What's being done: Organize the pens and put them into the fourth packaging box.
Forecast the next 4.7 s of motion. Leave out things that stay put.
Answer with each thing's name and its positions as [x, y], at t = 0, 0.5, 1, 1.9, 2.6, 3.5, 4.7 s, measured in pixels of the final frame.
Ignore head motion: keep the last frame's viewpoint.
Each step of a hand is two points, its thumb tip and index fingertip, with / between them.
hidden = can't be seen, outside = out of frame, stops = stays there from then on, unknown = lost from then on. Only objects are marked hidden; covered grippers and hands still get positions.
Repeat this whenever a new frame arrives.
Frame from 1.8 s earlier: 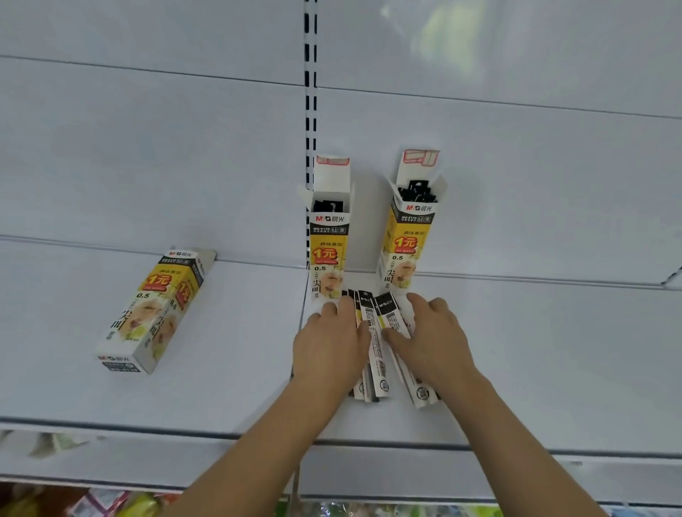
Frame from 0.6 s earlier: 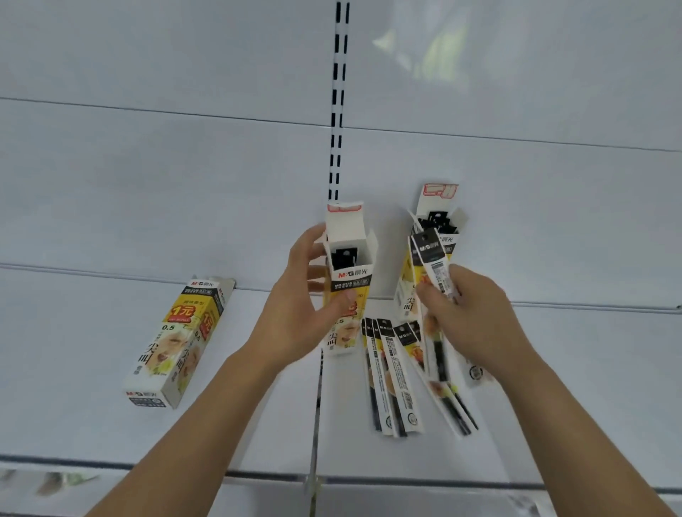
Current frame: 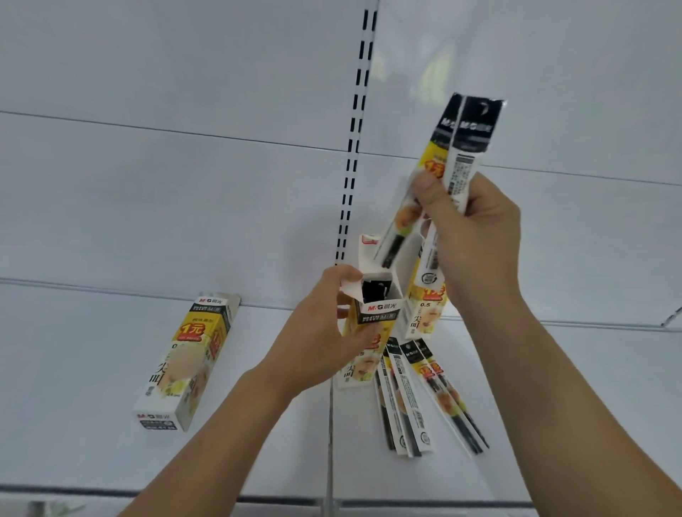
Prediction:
pair of packaged pen refills: [444, 187] [400, 209] [404, 253] [406, 191] [383, 219] [370, 285] hidden
pair of packaged pen refills: [444, 395] [444, 395] [444, 395] [444, 395] [444, 395] [444, 395] [451, 383]
left hand: [379, 329]/[363, 284] [378, 329]/[362, 279] [376, 328]/[360, 272] [377, 317]/[359, 264] [377, 317]/[360, 266] [379, 312]/[365, 261] [369, 303]/[355, 257]
right hand: [423, 178]/[415, 196] [382, 201]/[380, 213] [376, 252]/[394, 276] [393, 183]/[402, 176] [358, 217]/[373, 222] [369, 278]/[366, 289] [434, 367]/[450, 371]

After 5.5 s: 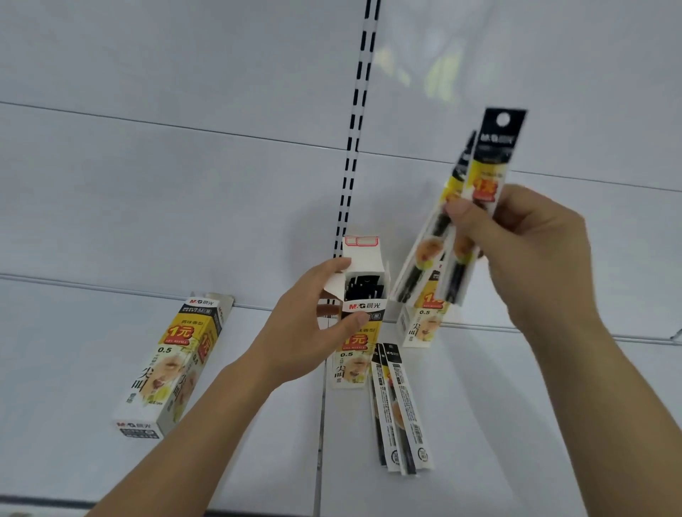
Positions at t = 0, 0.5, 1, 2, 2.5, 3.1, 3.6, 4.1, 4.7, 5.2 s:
pair of packaged pen refills: [464, 208] [389, 180] [391, 244] [436, 127] [367, 255] [365, 283] hidden hidden hidden hidden
pair of packaged pen refills: [408, 407] [408, 407] [408, 407] [408, 407] [408, 407] [408, 407] [408, 407] [408, 407] [408, 407] [415, 394]
left hand: [362, 315]/[347, 264] [368, 320]/[354, 266] [367, 318]/[354, 264] [368, 318]/[368, 280] [368, 317]/[361, 266] [366, 312]/[359, 261] [367, 316]/[359, 265] [362, 309]/[354, 261] [357, 305]/[357, 263] [358, 306]/[358, 267]
right hand: [453, 203]/[452, 210] [393, 185]/[390, 177] [386, 248]/[382, 254] [430, 129]/[424, 161] [369, 267]/[362, 253] [385, 282]/[377, 285] [393, 303]/[382, 287] [363, 311]/[364, 266] [387, 360]/[403, 359] [412, 355]/[421, 374]

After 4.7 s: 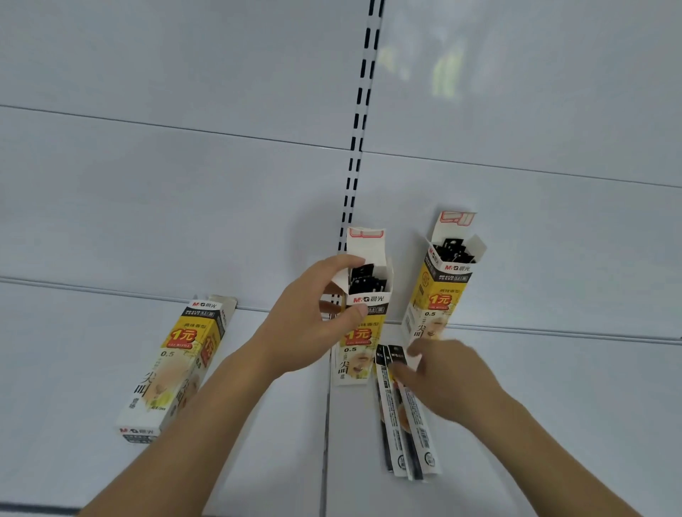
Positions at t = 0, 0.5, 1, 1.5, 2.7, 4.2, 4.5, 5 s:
pair of packaged pen refills: [413, 413] [422, 398] [408, 424] [408, 423] [448, 298] [376, 219] [364, 237] [359, 273]
left hand: [362, 308]/[362, 265] [363, 309]/[363, 269] [364, 310]/[363, 270] [363, 310]/[363, 271] [371, 306]/[366, 283] [371, 304]/[367, 278] [371, 304]/[351, 265] [371, 300]/[357, 249]
right hand: [393, 363]/[409, 361] [418, 357]/[427, 377] [382, 399]/[412, 401] [393, 387]/[408, 399] [437, 282]/[435, 284] [362, 229]/[362, 206] [371, 226]/[368, 213] [371, 261]/[355, 268]

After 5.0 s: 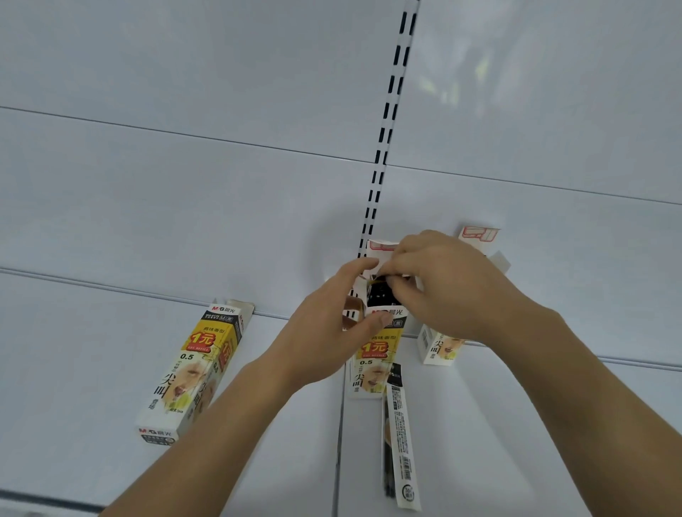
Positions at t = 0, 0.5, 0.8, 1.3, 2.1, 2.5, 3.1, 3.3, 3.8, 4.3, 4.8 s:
pair of packaged pen refills: [400, 437] [400, 437] [400, 437] [400, 437] [400, 437] [404, 439] [418, 414] [406, 425] [435, 392] [491, 177] [415, 211]
left hand: [389, 313]/[377, 261] [386, 312]/[374, 264] [388, 313]/[376, 262] [383, 312]/[378, 269] [384, 313]/[378, 273] [384, 314]/[380, 279] [382, 311]/[378, 279] [382, 311]/[378, 278] [387, 314]/[381, 285] [383, 315]/[379, 298] [388, 317]/[384, 296]
right hand: [391, 274]/[374, 280] [400, 278]/[379, 287] [399, 281]/[381, 277] [386, 310]/[384, 291] [449, 297]/[438, 291] [381, 405]/[399, 393] [416, 374]/[418, 391] [395, 394]/[413, 399] [419, 359]/[431, 375] [495, 178]/[495, 168] [430, 203]/[416, 191]

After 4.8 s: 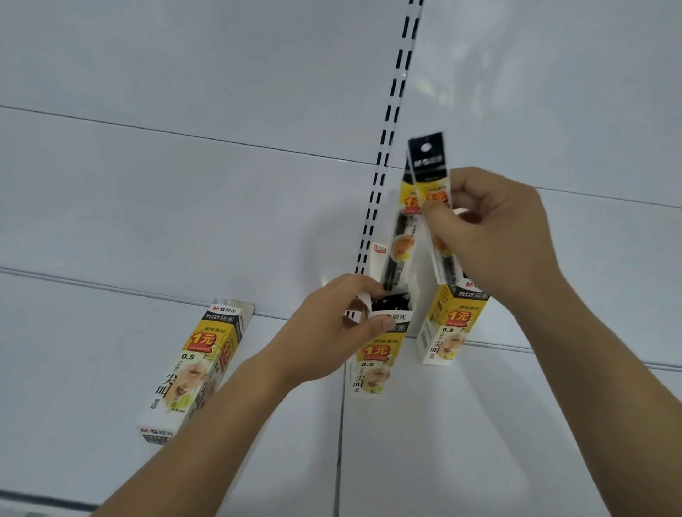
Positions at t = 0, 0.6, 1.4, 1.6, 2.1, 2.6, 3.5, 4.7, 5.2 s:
pair of packaged pen refills: [421, 213] [442, 258] [480, 160] [465, 183] [427, 237] [445, 197] [410, 239] [380, 286] hidden
left hand: [389, 317]/[385, 296] [390, 316]/[382, 270] [388, 317]/[392, 266] [390, 317]/[392, 286] [398, 314]/[392, 291] [397, 320]/[386, 276] [390, 313]/[381, 293] [388, 311]/[376, 275] [390, 314]/[377, 270]
right hand: [432, 205]/[418, 193] [428, 234]/[427, 247] [469, 140]/[455, 172] [449, 164]/[435, 188] [412, 214]/[416, 202] [458, 159]/[442, 158] [400, 220]/[406, 211] [392, 281]/[376, 276] [388, 320]/[367, 294]

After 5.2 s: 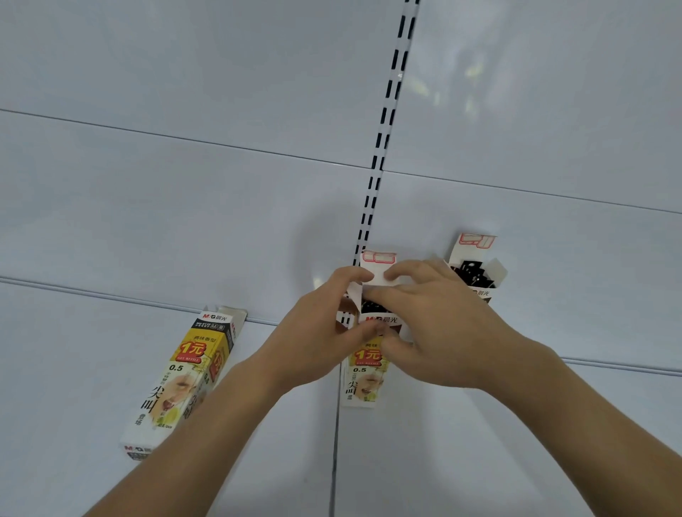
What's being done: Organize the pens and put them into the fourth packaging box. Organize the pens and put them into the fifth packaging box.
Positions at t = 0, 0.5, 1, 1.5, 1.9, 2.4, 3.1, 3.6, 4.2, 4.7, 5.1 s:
open yellow and white refill box: [371, 346] [371, 343] [374, 344] [372, 342] [373, 342] [380, 330] [389, 305] [390, 305] [390, 305] hidden hidden
left hand: [386, 323]/[372, 278] [384, 325]/[367, 278] [387, 323]/[377, 282] [380, 323]/[372, 277] [375, 326]/[367, 276] [389, 314]/[372, 255] [398, 296]/[379, 235] [362, 322]/[340, 278] [517, 431]/[487, 364] outside outside
right hand: [384, 330]/[362, 301] [408, 307]/[393, 277] [391, 318]/[389, 279] [383, 322]/[383, 297] [380, 322]/[383, 290] [392, 310]/[407, 259] [406, 326]/[428, 273] [377, 342]/[398, 289] [533, 465]/[562, 413] outside outside

